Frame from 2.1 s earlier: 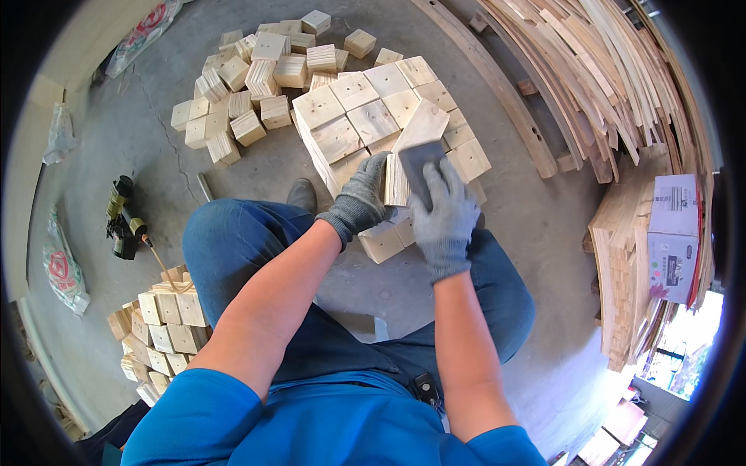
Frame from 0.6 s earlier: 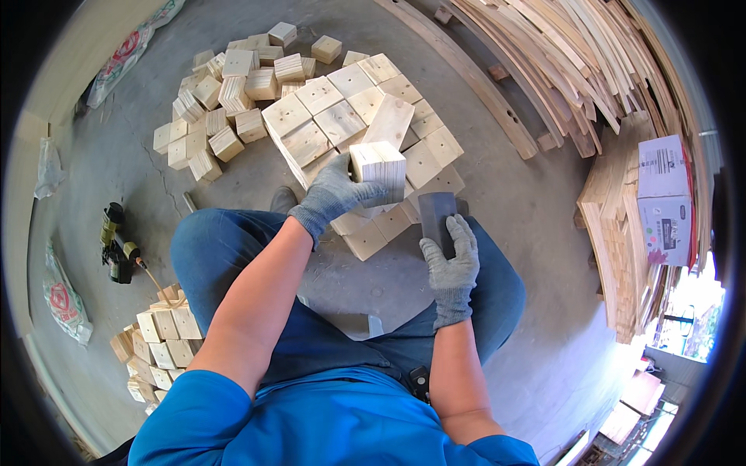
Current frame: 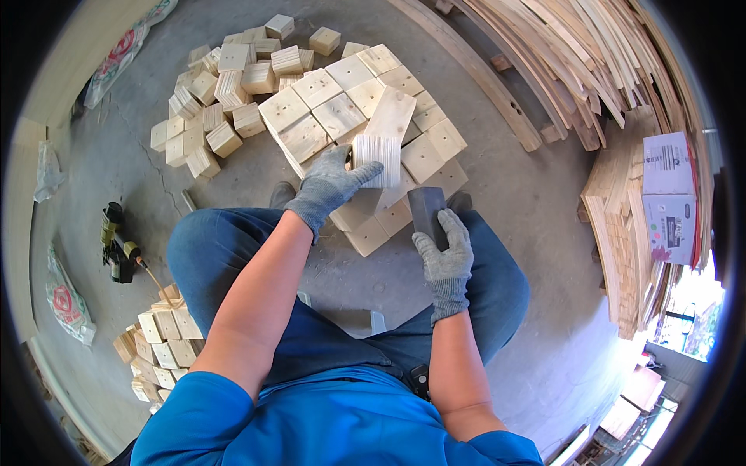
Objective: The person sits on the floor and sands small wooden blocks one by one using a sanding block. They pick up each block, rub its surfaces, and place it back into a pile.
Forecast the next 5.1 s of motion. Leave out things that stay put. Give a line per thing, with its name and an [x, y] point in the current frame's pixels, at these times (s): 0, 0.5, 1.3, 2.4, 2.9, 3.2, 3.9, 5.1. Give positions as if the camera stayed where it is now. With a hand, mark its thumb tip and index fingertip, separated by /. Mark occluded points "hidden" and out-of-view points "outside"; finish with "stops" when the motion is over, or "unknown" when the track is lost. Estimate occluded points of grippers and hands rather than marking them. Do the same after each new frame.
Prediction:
dark sanding block: [428, 214] [434, 202] [406, 124] [400, 146] [387, 164] [382, 125] [387, 147] [391, 123]
left hand: [381, 166]/[357, 160] [380, 179]/[343, 128] [375, 190]/[359, 134] [380, 190]/[365, 134] stops
right hand: [415, 237]/[441, 215] [420, 224]/[446, 204] [401, 149]/[412, 121] [391, 176]/[403, 145] [380, 199]/[391, 165] [377, 155]/[386, 124] [382, 180]/[391, 146] [385, 150]/[395, 118]

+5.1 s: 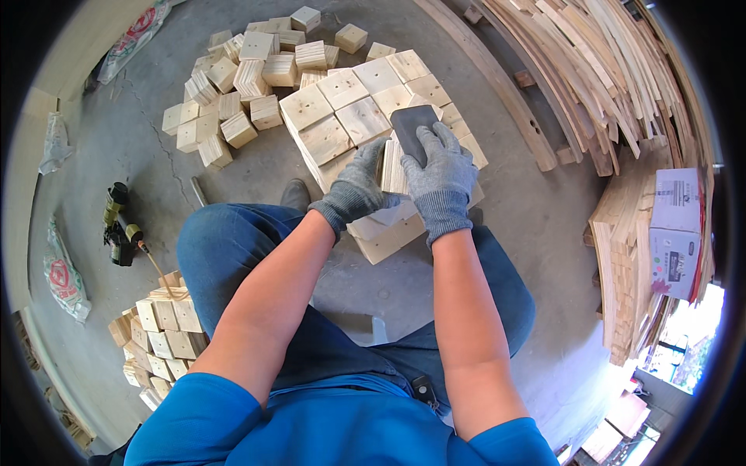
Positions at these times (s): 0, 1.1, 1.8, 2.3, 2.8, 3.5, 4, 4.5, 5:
dark sanding block: [416, 134] [447, 143] [512, 228] [524, 234] [527, 232] [520, 236] [516, 236] [459, 253] [426, 253]
small wooden block: [395, 167] [405, 169] [421, 173] [439, 272] [408, 240] [421, 232] stops
left hand: [399, 198]/[384, 141] [397, 201]/[388, 144] [410, 194]/[388, 138] [416, 258]/[413, 254] [386, 227]/[379, 229] [405, 232]/[401, 238] [395, 231]/[400, 235] [397, 230]/[397, 238] [399, 235]/[393, 239]
right hand: [408, 161]/[422, 130] [439, 164]/[457, 141] [502, 244]/[522, 233] [515, 248]/[527, 237] [515, 250]/[529, 237] [505, 257]/[527, 243] [501, 259]/[525, 243] [454, 266]/[466, 258] [425, 262]/[433, 260]

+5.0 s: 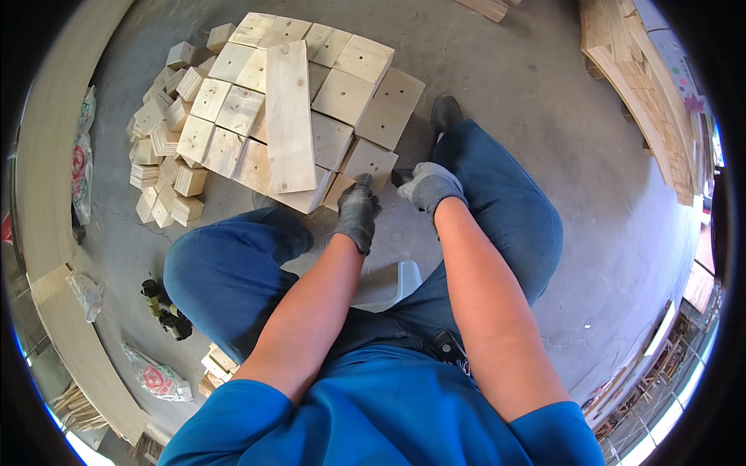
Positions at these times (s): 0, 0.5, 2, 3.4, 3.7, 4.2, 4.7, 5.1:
dark sanding block: [403, 178] [407, 163] [394, 181] [409, 149] [408, 147] [412, 141] [426, 135] [418, 135]
left hand: [367, 176]/[367, 182] [361, 175]/[358, 176] [350, 178]/[352, 174] [308, 165]/[268, 134] [320, 159]/[310, 129] [318, 155]/[310, 132] [352, 194]/[355, 189] [338, 145]/[314, 116]
right hand: [405, 190]/[417, 180] [407, 178]/[416, 162] [396, 195]/[402, 179] [410, 177]/[426, 146] [407, 173]/[424, 143] [411, 168]/[428, 138] [421, 161]/[440, 135] [417, 161]/[436, 135]

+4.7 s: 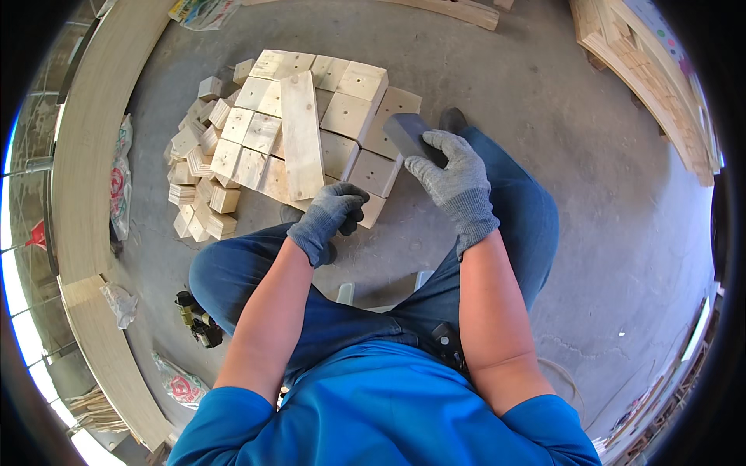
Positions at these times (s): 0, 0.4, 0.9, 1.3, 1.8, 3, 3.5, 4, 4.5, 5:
left hand: [360, 200]/[364, 196] [344, 157]/[325, 136] [343, 147]/[327, 127] [333, 147]/[333, 140] [345, 142]/[333, 125] [377, 207]/[378, 206] [355, 163]/[330, 139] [384, 217]/[392, 214] [352, 194]/[334, 171] [385, 236]/[388, 236]

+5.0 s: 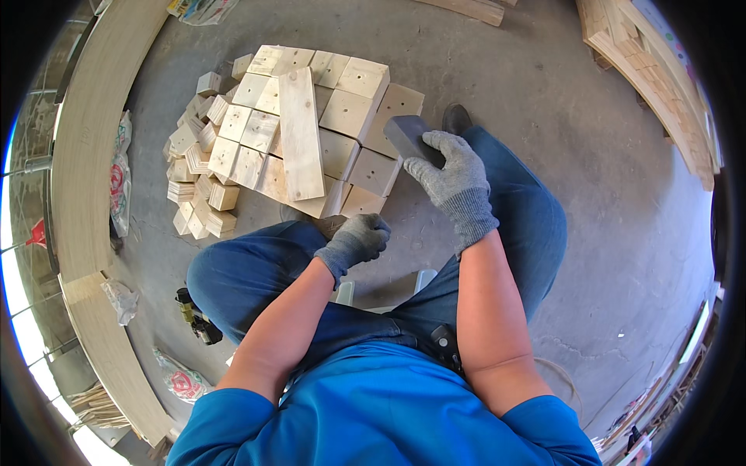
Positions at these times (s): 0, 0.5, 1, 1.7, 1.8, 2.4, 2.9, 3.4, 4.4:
dark sanding block: [413, 140] [407, 160] [376, 166] [369, 224] [366, 218] [367, 206] [368, 211] [401, 232] [455, 110]
left hand: [386, 236]/[389, 236] [384, 250]/[379, 235] [378, 263]/[374, 242] [284, 235]/[284, 217] [273, 230]/[271, 212] [308, 229]/[301, 208] [306, 229]/[298, 204] [311, 225]/[305, 201] [293, 204]/[276, 191]
right hand: [410, 162]/[428, 139] [406, 182]/[418, 158] [383, 184]/[384, 170] [383, 245]/[377, 222] [383, 235]/[375, 217] [377, 219]/[376, 209] [385, 226]/[381, 216] [405, 234]/[410, 229] [468, 117]/[465, 98]

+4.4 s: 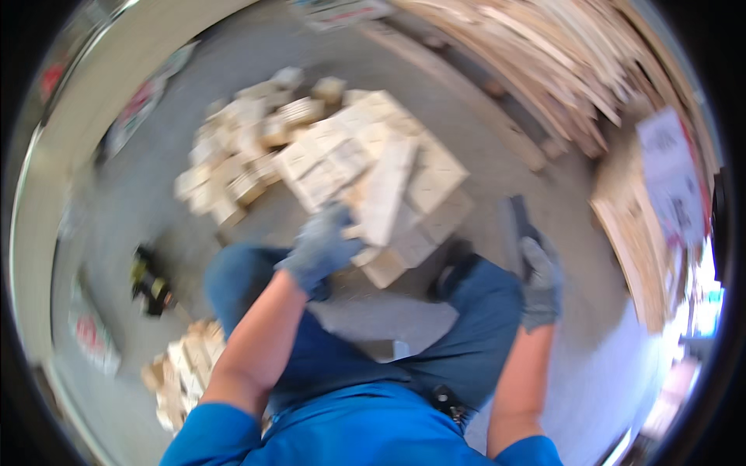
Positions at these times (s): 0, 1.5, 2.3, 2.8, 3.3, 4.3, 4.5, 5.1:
dark sanding block: [518, 231] [519, 220] [518, 220] [514, 219] [499, 212] [486, 302] [462, 299] [439, 296]
small wooden block: [227, 212] [224, 215] [230, 230] [230, 168] [354, 183] [422, 271] stops
left hand: [360, 241]/[348, 223] [237, 228]/[218, 227] [228, 231]/[224, 236] [209, 168]/[216, 169] [318, 173]/[332, 179] [398, 252]/[409, 263] stops
right hand: [527, 238]/[523, 225] [526, 238]/[532, 218] [536, 224]/[530, 219] [528, 223]/[522, 216] [498, 228]/[510, 212] [466, 317]/[494, 301] [447, 320]/[475, 299] [434, 325]/[446, 307]

